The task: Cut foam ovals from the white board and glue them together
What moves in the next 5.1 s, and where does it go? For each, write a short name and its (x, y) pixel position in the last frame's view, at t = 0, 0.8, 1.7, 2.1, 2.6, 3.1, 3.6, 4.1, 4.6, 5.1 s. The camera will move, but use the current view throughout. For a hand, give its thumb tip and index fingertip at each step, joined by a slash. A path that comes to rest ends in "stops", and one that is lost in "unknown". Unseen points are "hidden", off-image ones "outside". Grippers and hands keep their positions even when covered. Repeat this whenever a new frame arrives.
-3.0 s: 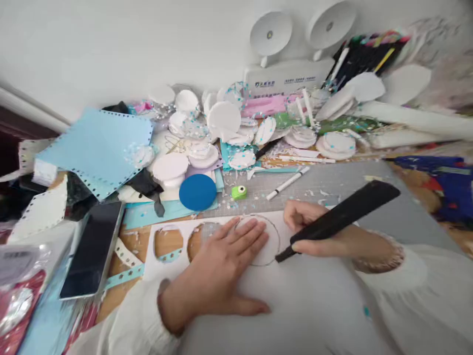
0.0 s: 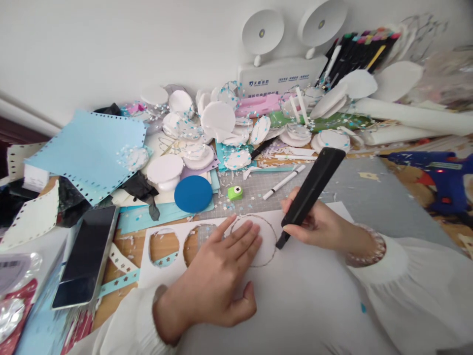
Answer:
black utility knife: (312, 189) (346, 185) (354, 197) (348, 205) (345, 203) (358, 207) (302, 257) (302, 259) (329, 268) (353, 263)
white foam oval with ragged edge: (255, 241) (255, 241) (255, 241) (258, 240) (258, 247) (254, 244) (251, 245) (256, 247) (268, 243) (283, 241)
left hand: (248, 287)/(266, 242) (284, 278)/(263, 225) (281, 260)/(262, 223) (281, 271)/(264, 220) (274, 268)/(262, 230) (230, 249)/(234, 216) (223, 247)/(233, 222) (225, 244)/(237, 221) (225, 244)/(235, 218) (195, 212)/(200, 190)
right hand: (282, 230)/(290, 215) (295, 192)/(305, 202) (290, 199)/(308, 213) (289, 206)/(301, 218) (291, 208)/(308, 224) (301, 193)/(293, 190) (257, 236)/(257, 213) (259, 232)/(257, 212) (276, 232)/(282, 207) (294, 231)/(305, 197)

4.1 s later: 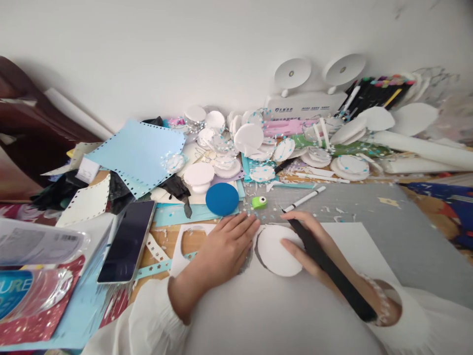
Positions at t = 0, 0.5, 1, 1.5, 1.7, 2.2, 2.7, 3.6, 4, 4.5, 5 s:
black utility knife: (327, 264) (355, 273) (376, 268) (346, 273) (368, 278) outside (347, 299) (356, 320) stops
white foam oval with ragged edge: (281, 250) (294, 246) (310, 246) (305, 258) (310, 257) outside (284, 352) (310, 301) (299, 347) (289, 332) (286, 317)
smooth white foam oval: (198, 175) (198, 175) (198, 175) (193, 169) (216, 211) (273, 309) (266, 304) (320, 284) (342, 322) (304, 293) (294, 304)
left hand: (252, 244)/(263, 226) (251, 244)/(261, 223) (229, 211)/(236, 193) (203, 177)/(198, 185) (204, 211)/(215, 207) outside/(288, 306) (277, 339)/(278, 302) (280, 336)/(288, 322) (280, 336)/(277, 338) outside/(289, 325) (278, 348)/(285, 325)
right hand: (285, 237)/(284, 219) (302, 238)/(309, 215) (321, 237)/(332, 208) (311, 248)/(312, 224) (319, 247)/(327, 221) unknown

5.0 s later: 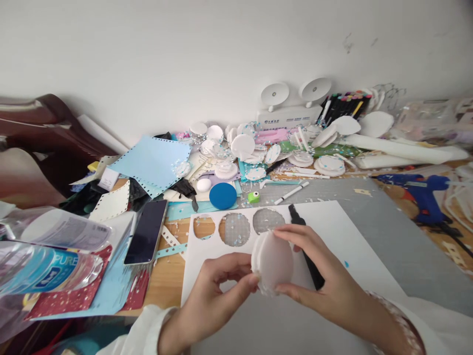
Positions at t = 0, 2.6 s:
right hand: (278, 279)/(276, 235) (272, 229)/(260, 215)

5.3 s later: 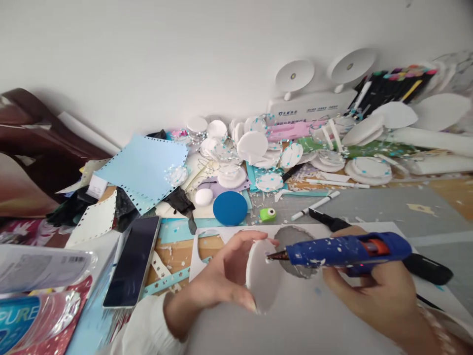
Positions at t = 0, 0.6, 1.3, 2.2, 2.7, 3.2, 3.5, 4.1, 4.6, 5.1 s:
white foam oval with ragged edge: (264, 275) (268, 269) (263, 264) (263, 264) (263, 264) (263, 264) (270, 263) (258, 268) (277, 274) (280, 278)
blue hot glue gun: (347, 251) (341, 232) (316, 244) (329, 229) outside (426, 218) (363, 216) (357, 252) (362, 259) (367, 272)
left hand: (256, 312)/(264, 236) (268, 351)/(259, 240) (263, 278)/(254, 261) (230, 282)/(231, 288) unknown
right hand: (320, 259)/(332, 243) (316, 253)/(332, 249) (300, 265)/(315, 257) (308, 249)/(326, 248) outside unknown

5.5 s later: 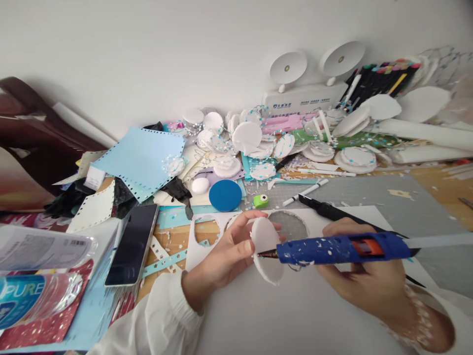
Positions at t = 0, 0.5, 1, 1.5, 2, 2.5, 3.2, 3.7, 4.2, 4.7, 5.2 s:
white foam oval with ragged edge: (267, 250) (266, 249) (265, 246) (265, 244) (264, 243) (261, 241) (253, 237) stops
blue hot glue gun: (344, 249) (343, 251) (342, 252) (344, 254) (349, 259) (354, 259) (359, 249) (365, 243) (357, 249) (355, 241) (357, 237)
left hand: (252, 244)/(266, 217) (252, 240)/(267, 217) (251, 233)/(266, 215) (248, 231)/(265, 214) (245, 227)/(264, 212) (239, 223)/(261, 209) (224, 218)/(250, 197) (223, 220)/(252, 201) (223, 221)/(250, 196) (222, 221)/(248, 196) (225, 222)/(254, 199)
right hand: (313, 247)/(327, 240) (316, 249)/(329, 242) (316, 247)/(332, 244) (318, 248)/(334, 248) (323, 248)/(337, 251) (330, 249)/(344, 253) (336, 241)/(351, 246) (330, 237)/(354, 238) (333, 240)/(351, 247) (341, 234)/(350, 244) unknown

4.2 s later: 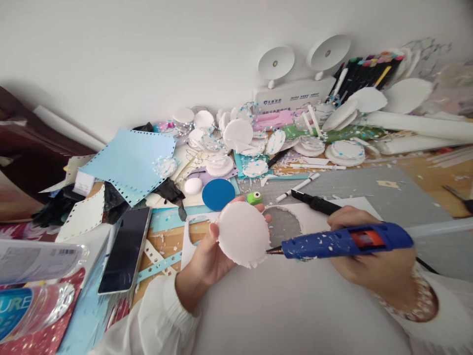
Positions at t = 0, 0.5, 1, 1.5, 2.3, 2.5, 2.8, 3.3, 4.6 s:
white foam oval with ragged edge: (244, 234) (243, 234) (245, 236) (249, 239) (263, 256) (264, 258) (267, 259) stops
blue hot glue gun: (346, 242) (344, 234) (346, 230) (348, 225) (354, 229) (355, 231) (355, 236) (354, 250) hidden
left hand: (213, 222)/(241, 194) (212, 222)/(240, 195) (215, 223)/(245, 198) (220, 228)/(251, 204) (244, 246)/(271, 218) (246, 245)/(272, 219) (253, 249)/(275, 223) (257, 249)/(276, 226) (256, 252)/(276, 227)
right hand: (324, 235)/(340, 241) (331, 228)/(339, 237) unknown

